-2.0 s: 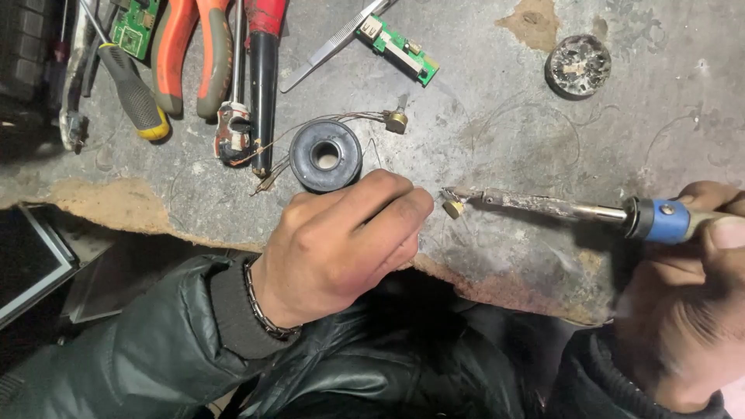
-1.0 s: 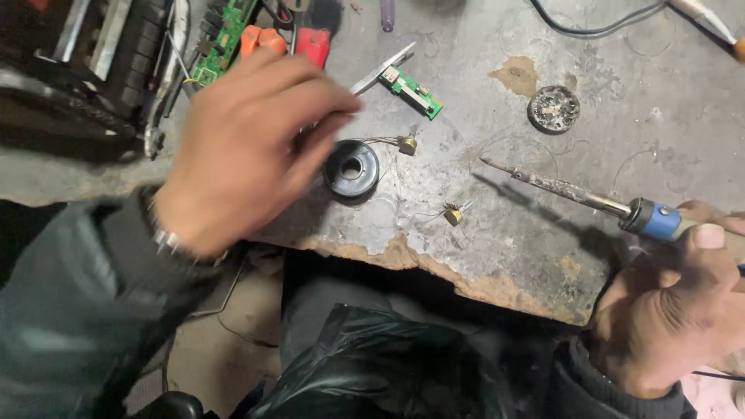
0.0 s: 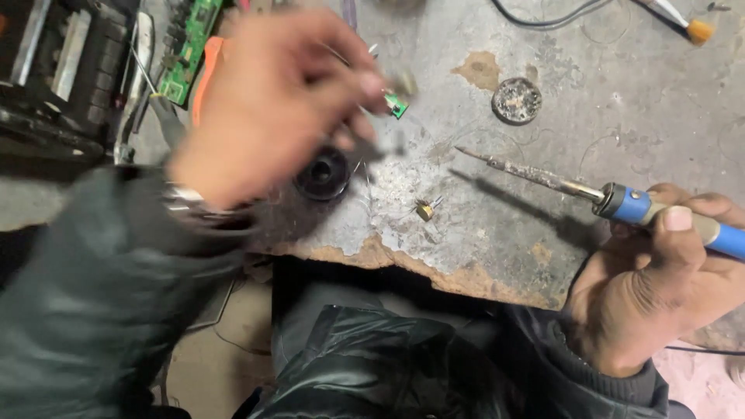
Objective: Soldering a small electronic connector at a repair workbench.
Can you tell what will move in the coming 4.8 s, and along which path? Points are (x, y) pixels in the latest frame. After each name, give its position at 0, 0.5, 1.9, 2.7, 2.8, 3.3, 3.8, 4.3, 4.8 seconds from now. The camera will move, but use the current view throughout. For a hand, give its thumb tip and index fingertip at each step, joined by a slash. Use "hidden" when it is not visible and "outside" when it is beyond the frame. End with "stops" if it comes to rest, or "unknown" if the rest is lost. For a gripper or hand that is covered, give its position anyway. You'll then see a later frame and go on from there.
blue-handled soldering iron: (625, 204) (625, 204) (600, 213) (588, 211) (590, 211) (586, 209) stops
small metal potentiometer: (402, 85) (433, 131) (457, 119) (454, 120) (456, 119) (456, 116) (456, 122) stops
bunch of thin wires: (349, 68) (364, 196) (372, 182) stops
left hand: (383, 82)/(370, 86) (402, 131)/(413, 133) (439, 123)/(419, 154) (433, 121)/(423, 152) (432, 120)/(423, 152) (433, 120)/(420, 153) (429, 122)/(419, 156) (433, 120)/(418, 158) (428, 123)/(416, 157)
right hand: (678, 212)/(687, 217) (678, 214)/(693, 226) (647, 232)/(707, 244) (623, 230)/(682, 237) (627, 228)/(683, 238) (627, 229)/(702, 244) (620, 230)/(694, 248) (623, 230)/(706, 253) (621, 235)/(693, 245)

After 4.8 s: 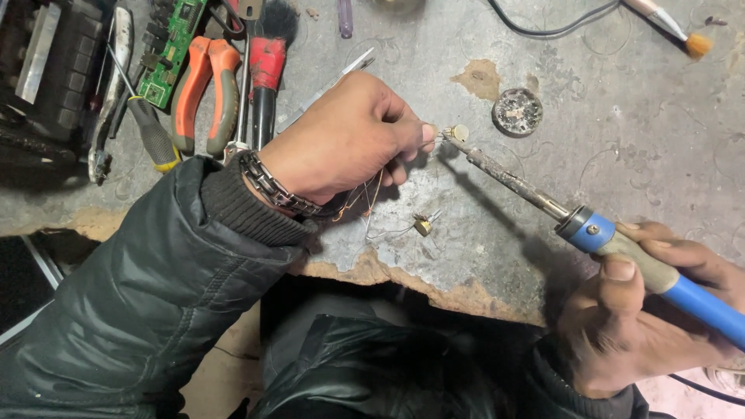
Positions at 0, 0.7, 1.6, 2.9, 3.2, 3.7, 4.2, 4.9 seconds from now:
small metal potentiometer: (459, 134) (461, 133) (449, 141) (452, 138) (446, 145) (448, 144) stops
bunch of thin wires: (365, 192) (369, 194) (370, 195) (372, 192) (373, 195) (379, 202) stops
left hand: (428, 134)/(416, 169) (435, 129)/(419, 166) (439, 133)/(423, 164) (438, 136)/(433, 156) (441, 138)/(429, 161) (434, 143)/(418, 166) stops
right hand: (626, 255)/(698, 267) (635, 257)/(707, 269) (624, 256)/(678, 268) (633, 259)/(693, 270) (625, 255)/(685, 270) (617, 250)/(679, 267) (615, 246)/(666, 265) (607, 249)/(669, 268)

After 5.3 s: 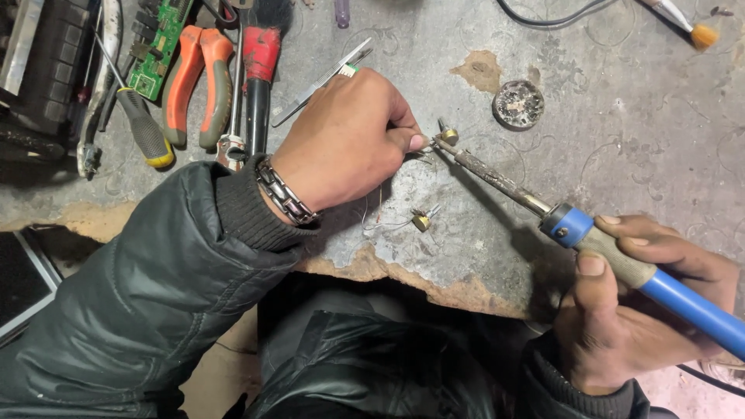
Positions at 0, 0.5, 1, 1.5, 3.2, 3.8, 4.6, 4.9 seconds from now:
blue-handled soldering iron: (566, 225) (568, 234) (562, 229) (561, 231) (589, 246) (640, 231) (522, 218) (525, 218)
bunch of thin wires: (375, 200) (372, 200) (372, 201) (365, 210) (363, 213) (402, 244) (479, 307) (482, 306)
left hand: (422, 137)/(407, 158) (426, 140)/(413, 155) (425, 140)/(416, 155) (427, 144)/(417, 157) (425, 136)/(423, 137) (432, 187)/(425, 188) (468, 310)/(455, 309) (463, 306)/(460, 306)
right hand: (594, 246)/(649, 256) (596, 252)/(660, 273) (583, 256)/(642, 261) (583, 253)/(646, 261) (617, 279)/(671, 293) (676, 279)/(653, 261) (493, 321)/(480, 298) (497, 315)/(492, 300)

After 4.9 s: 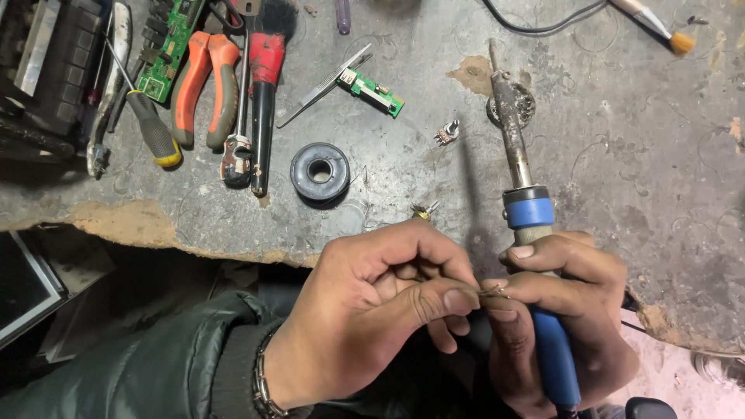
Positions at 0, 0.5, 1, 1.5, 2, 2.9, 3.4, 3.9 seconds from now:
blue-handled soldering iron: (529, 208) (521, 211) (560, 213) (546, 220) (586, 245) (575, 161) (551, 131) (602, 142)
small metal potentiometer: (421, 212) (421, 212) (421, 212) (421, 212) (421, 212) (478, 220) (459, 203) (458, 195)
bunch of thin wires: (490, 292) (492, 304) (497, 302) (481, 307) hidden hidden (441, 216) hidden
left hand: (472, 291)/(469, 292) (478, 293)/(472, 291) (473, 314)/(475, 301) (461, 315)/(461, 313) (414, 258)/(417, 261) (454, 250)/(464, 237) (433, 217)/(428, 213) (429, 216)/(428, 214)
right hand: (505, 300)/(499, 287) (503, 314)/(495, 291) (546, 318)/(536, 290) (494, 314)/(494, 299) (586, 305)/(587, 293) (489, 221)/(484, 197) (472, 202)/(466, 191) (481, 213)/(505, 182)

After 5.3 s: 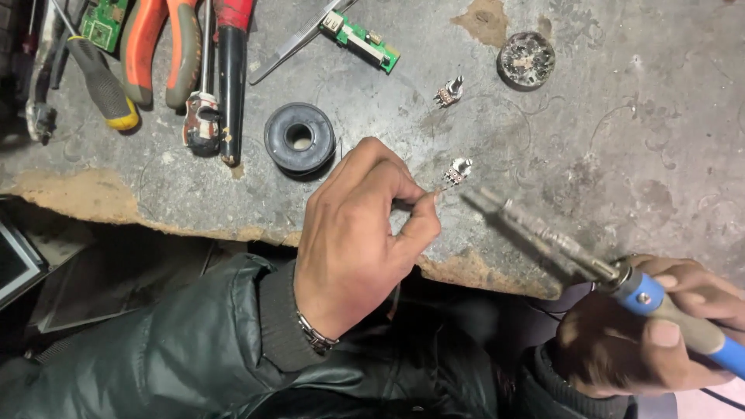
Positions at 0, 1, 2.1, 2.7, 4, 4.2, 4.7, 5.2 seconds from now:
blue-handled soldering iron: (637, 291) (618, 280) (612, 278) stops
bunch of thin wires: (402, 279) (412, 289) (414, 289) (414, 289) (417, 287) (418, 287) stops
right hand: (670, 317)/(683, 302) (644, 304)/(669, 301) (640, 303)/(667, 300) (636, 303)/(666, 302) (639, 305)/(666, 300) (635, 303)/(661, 299) (632, 302)/(658, 300) (637, 307)/(659, 299)

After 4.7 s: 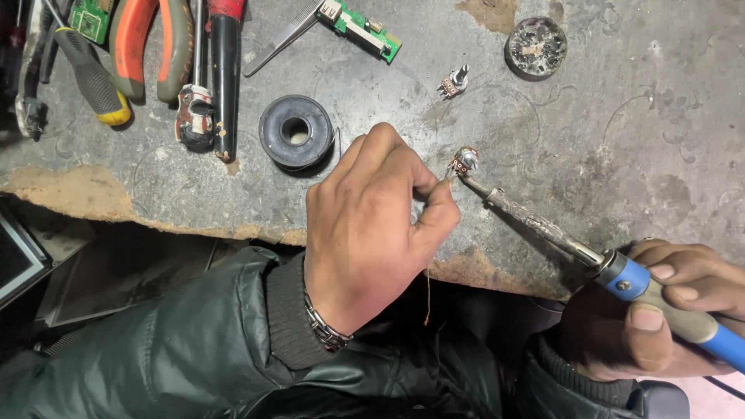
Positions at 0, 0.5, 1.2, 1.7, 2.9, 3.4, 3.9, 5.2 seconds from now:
blue-handled soldering iron: (622, 276) (625, 277) (639, 283) (624, 275) (621, 274) (629, 278) (669, 165) (626, 274)
bunch of thin wires: (428, 287) (429, 288) (420, 285) (410, 280) stops
left hand: (436, 185)/(412, 204) (433, 187)/(413, 203) (432, 185)/(418, 198) (434, 176)/(413, 189) stops
right hand: (649, 304)/(677, 301) (655, 308)/(677, 300) (669, 314)/(692, 305) (659, 308)/(679, 297) (658, 306)/(676, 297) (668, 308)/(686, 298) (680, 209)/(743, 198) (656, 300)/(682, 298)

